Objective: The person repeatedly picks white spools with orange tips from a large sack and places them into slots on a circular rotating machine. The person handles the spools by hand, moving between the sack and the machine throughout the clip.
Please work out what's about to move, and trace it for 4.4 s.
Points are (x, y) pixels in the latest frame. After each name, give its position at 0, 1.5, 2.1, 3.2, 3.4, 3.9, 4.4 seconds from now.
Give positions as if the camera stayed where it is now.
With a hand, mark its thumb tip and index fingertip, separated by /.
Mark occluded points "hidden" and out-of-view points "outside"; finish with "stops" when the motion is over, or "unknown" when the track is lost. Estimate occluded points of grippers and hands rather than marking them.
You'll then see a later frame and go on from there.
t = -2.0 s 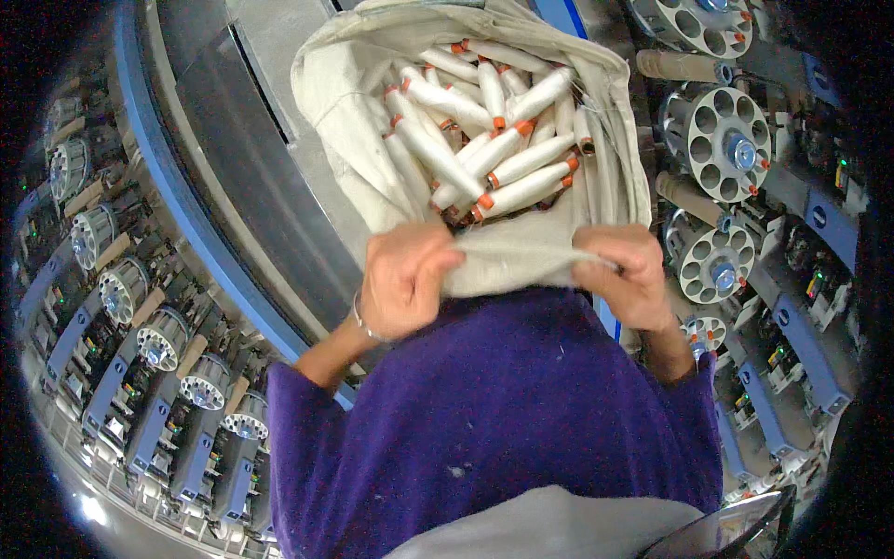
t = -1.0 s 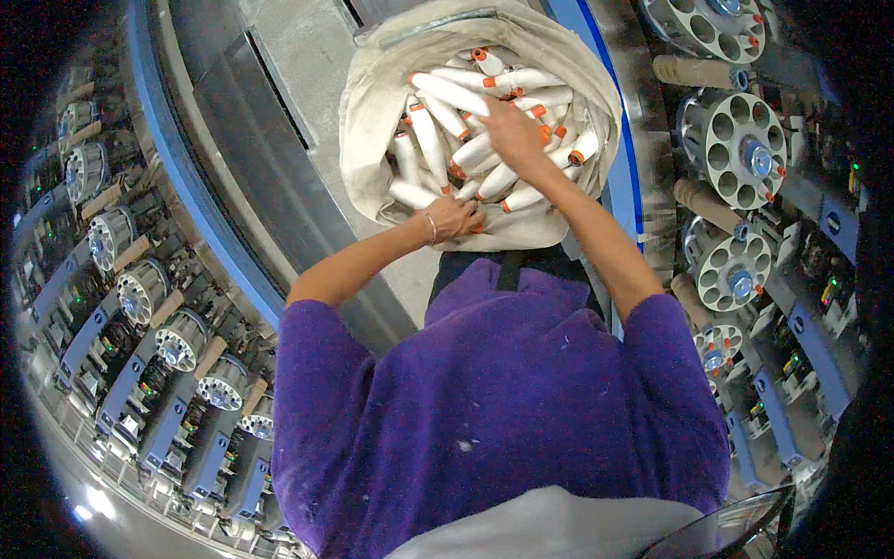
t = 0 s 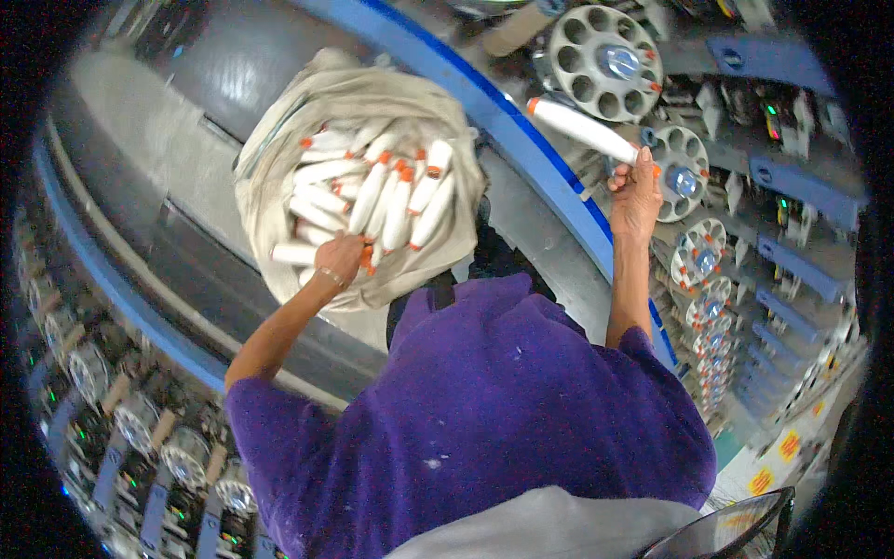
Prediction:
white spool with orange tip: (587, 131) (781, 217) hidden hidden hidden hidden hidden
bunch of white spools with orange tips: (313, 256) (720, 163) (709, 171) (689, 181) (680, 175) (633, 164) (643, 213)
left hand: (367, 249)/(363, 242) (767, 150)/(757, 142) (750, 161)/(741, 158) (741, 185)/(738, 190) (739, 165)/(737, 167) (684, 122)/(687, 128) (670, 228)/(672, 222)
right hand: (647, 155)/(631, 151) (683, 248)/(678, 244) (676, 279)/(669, 275) (708, 219)/(707, 207) (691, 248)/(688, 245) (697, 263)/(696, 252) (684, 253)/(676, 256)

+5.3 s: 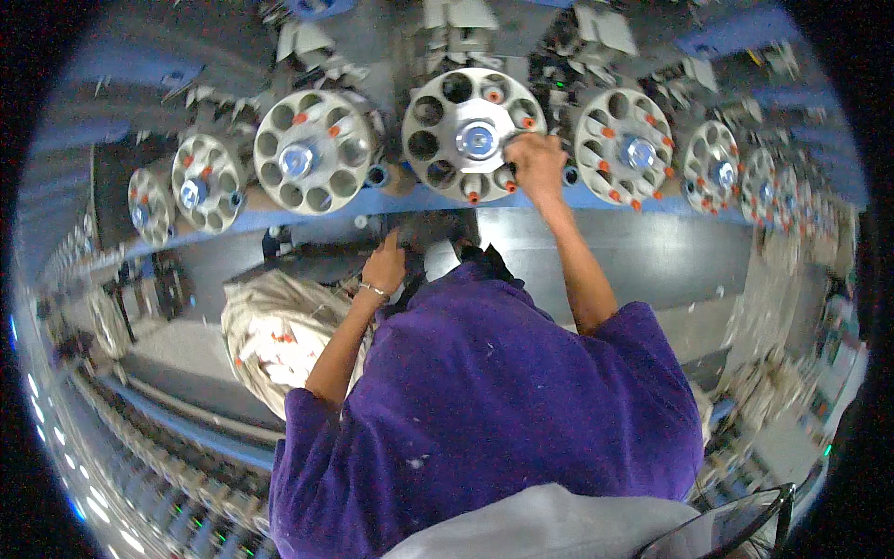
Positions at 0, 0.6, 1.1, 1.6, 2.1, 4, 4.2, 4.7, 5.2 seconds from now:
white spool with orange tip: hidden hidden (268, 319) (247, 338) (314, 337) (588, 226) (474, 157) (334, 139) (416, 153)
white spool with orange tip: hidden hidden hidden (318, 392) hidden (250, 245) (235, 262) (320, 183) (393, 158)
left hand: (402, 251)/(396, 227) (363, 283)/(360, 277) (309, 373)/(316, 383) (292, 378)/(298, 383) (271, 395)/(263, 386) (261, 185)/(269, 185) (278, 229)/(289, 215) (302, 104)/(315, 105) (373, 70)/(384, 79)
right hand: (523, 152)/(519, 149) (391, 149)/(384, 144) (280, 328)/(278, 328) (239, 327)/(240, 315) (320, 381)/(315, 365) (586, 238)/(556, 176) (452, 193)/(456, 154) (530, 208)/(527, 205) (465, 182)/(475, 188)

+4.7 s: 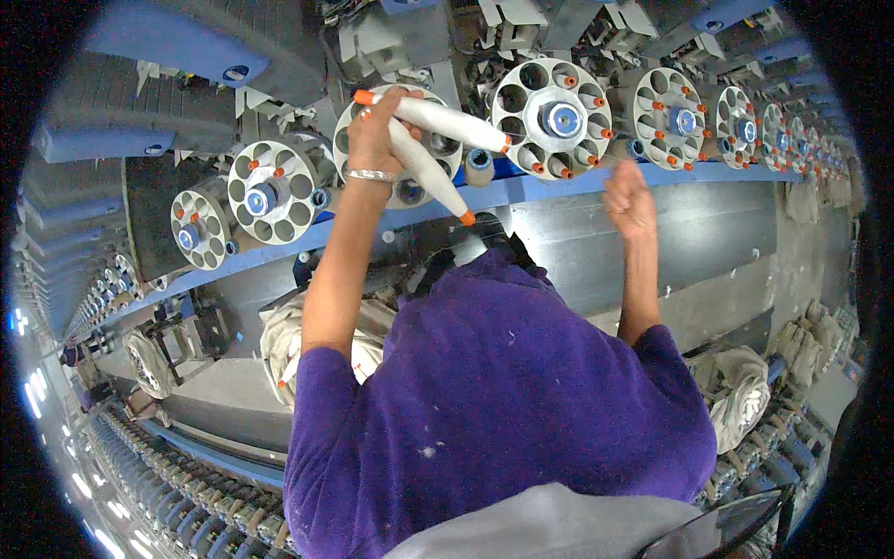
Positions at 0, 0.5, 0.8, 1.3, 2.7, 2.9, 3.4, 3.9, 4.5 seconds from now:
white spool with orange tip: (440, 120) (513, 134) (513, 134) (513, 134) (513, 134) (513, 134) hidden hidden hidden
white spool with orange tip: (423, 168) (490, 141) (472, 130) (496, 118) (468, 102) (478, 70) hidden hidden hidden
left hand: (400, 89)/(409, 92) (465, 58)/(470, 69) (437, 54)/(436, 59) (479, 58)/(480, 66) (404, 58)/(417, 63) (462, 41)/(457, 42) (586, 114)/(587, 118) (383, 348)/(372, 341) (378, 359)/(362, 356)
right hand: (621, 173)/(618, 170) (559, 158)/(565, 163) (558, 155)/(556, 157) (511, 147)/(506, 166) (598, 115)/(583, 113) (551, 143)/(546, 153) (591, 105)/(586, 118) (601, 95)/(605, 82) (328, 335)/(327, 327)

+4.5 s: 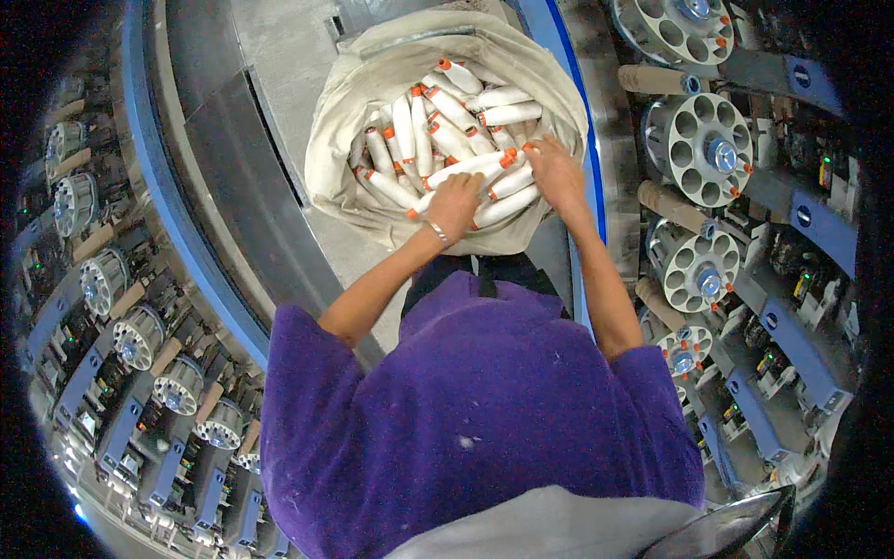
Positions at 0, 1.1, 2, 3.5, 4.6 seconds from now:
white spool with orange tip: (514, 179) (579, 219) (573, 219) (700, 381) (686, 309)
bunch of white spools with orange tips: hidden (413, 135) (453, 72) (740, 279) (760, 264)
left hand: (477, 202)/(476, 179) (421, 107)/(400, 107) (456, 33)/(439, 49) (809, 243)/(792, 225) (788, 296)/(774, 279)
right hand: (538, 157)/(539, 149) (558, 259)/(567, 246) (551, 255)/(565, 242) (704, 358)/(704, 362) (686, 293)/(689, 296)

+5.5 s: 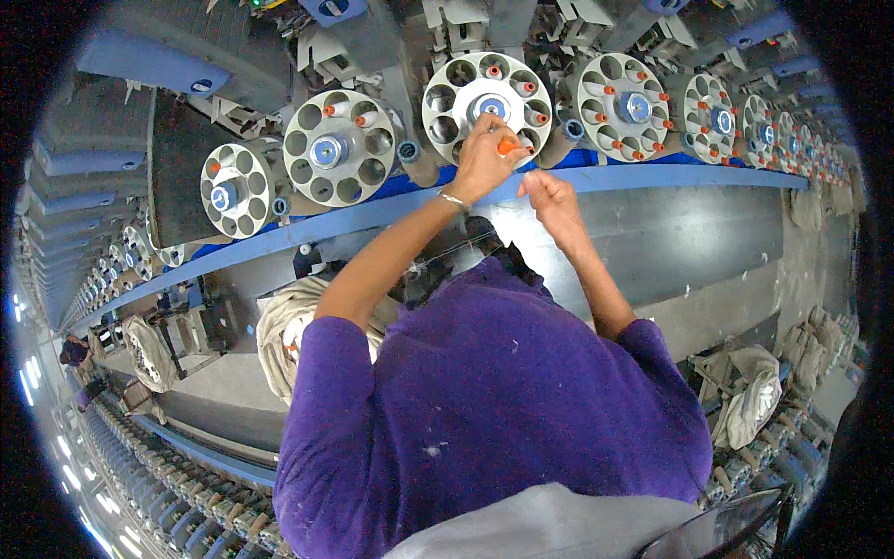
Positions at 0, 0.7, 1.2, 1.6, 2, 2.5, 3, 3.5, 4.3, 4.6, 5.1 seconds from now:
bunch of white spools with orange tips: (506, 148) (408, 118) (463, 142) (484, 127) hidden hidden hidden hidden hidden hidden hidden
white spool with orange tip: hidden hidden hidden hidden hidden hidden hidden hidden (319, 309) (296, 331) (267, 354)
white spool with orange tip: hidden hidden hidden hidden hidden hidden hidden hidden hidden (367, 393) (345, 371)
left hand: (525, 145)/(511, 135) (368, 37)/(403, 42) (353, 17)/(374, 37) (458, 109)/(451, 108) (500, 70)/(500, 74) (509, 56)/(500, 52) (462, 205)/(453, 187) (452, 231)/(453, 228) (329, 354)/(337, 357) (333, 385)/(341, 381) (323, 348)/(327, 347)
right hand: (529, 182)/(527, 195) (562, 177)/(558, 189) (475, 171)/(476, 160) (487, 164)/(488, 141) (473, 153)/(477, 155) (546, 99)/(533, 105) (548, 53)/(541, 46) (540, 13)/(529, 5) (338, 334)/(337, 329) (315, 325)/(306, 327) (286, 377)/(277, 350)

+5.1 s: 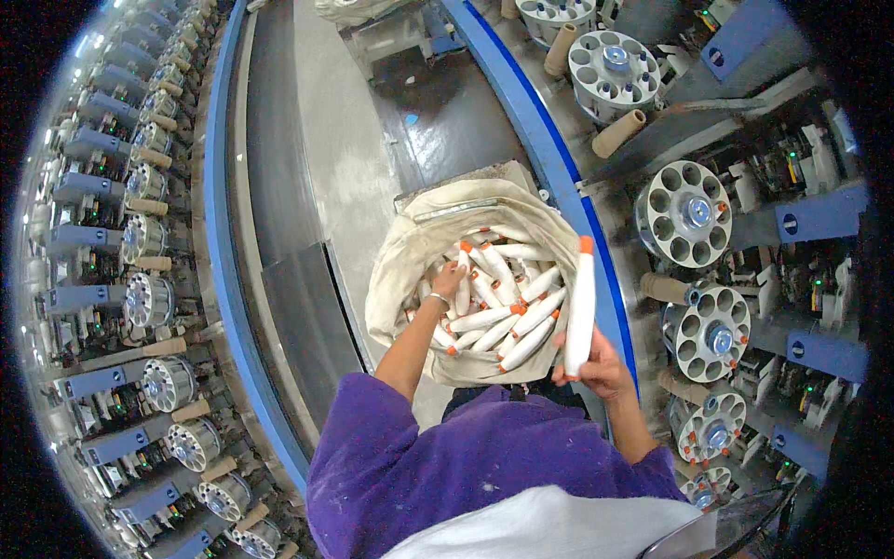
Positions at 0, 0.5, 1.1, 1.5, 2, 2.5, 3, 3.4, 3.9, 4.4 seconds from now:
white spool with orange tip: (580, 307) (722, 355) (736, 381) (720, 370) (742, 433) (723, 401) (729, 413) (715, 428) (712, 416) (724, 424)
white spool with orange tip: (439, 293) (365, 283) (694, 408) (694, 381) (719, 436) (701, 399) (712, 404) (704, 351) (701, 402) (721, 410)
left hand: (466, 266)/(458, 262) (384, 269)/(374, 267) (759, 377)/(751, 381) (741, 329)/(732, 334) (761, 401)/(753, 404) (743, 368)/(737, 373) (747, 382)/(744, 389) (736, 347)/(728, 347) (742, 383)/(732, 388) (752, 391)/(746, 391)
right hand: (580, 363)/(573, 309) (697, 358)/(702, 350) (712, 407)/(711, 390) (729, 474)/(725, 475) (729, 460)/(736, 441) (689, 530)/(684, 532) (709, 468)/(711, 454) (710, 449)/(699, 438) (706, 443)/(684, 452) (690, 463)/(700, 448)

